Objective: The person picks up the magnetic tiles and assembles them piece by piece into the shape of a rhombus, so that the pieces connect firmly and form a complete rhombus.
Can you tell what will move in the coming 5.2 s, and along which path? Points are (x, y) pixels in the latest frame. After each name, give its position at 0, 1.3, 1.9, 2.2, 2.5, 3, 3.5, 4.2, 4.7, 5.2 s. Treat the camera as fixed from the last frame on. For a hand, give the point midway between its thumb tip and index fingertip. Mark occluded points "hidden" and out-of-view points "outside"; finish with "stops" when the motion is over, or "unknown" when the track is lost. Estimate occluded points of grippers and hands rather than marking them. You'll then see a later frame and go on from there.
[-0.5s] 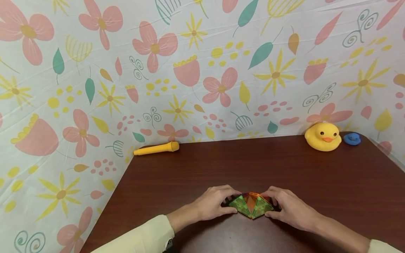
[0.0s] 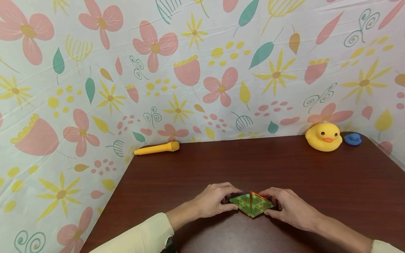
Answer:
left hand: (247, 200) (253, 199) (254, 199) (252, 199) (254, 197) (254, 196) (254, 198) (252, 201) (252, 201) (248, 201)
right hand: (266, 204) (265, 203) (256, 203) (252, 203) (252, 203) (252, 202) (253, 203) (254, 202) (256, 201) (265, 197)

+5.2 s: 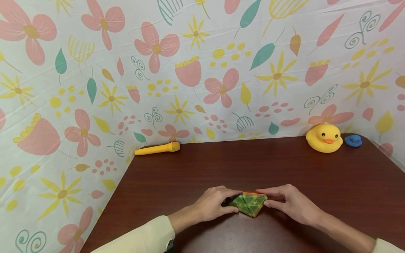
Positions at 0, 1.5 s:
left hand: (248, 202) (237, 198)

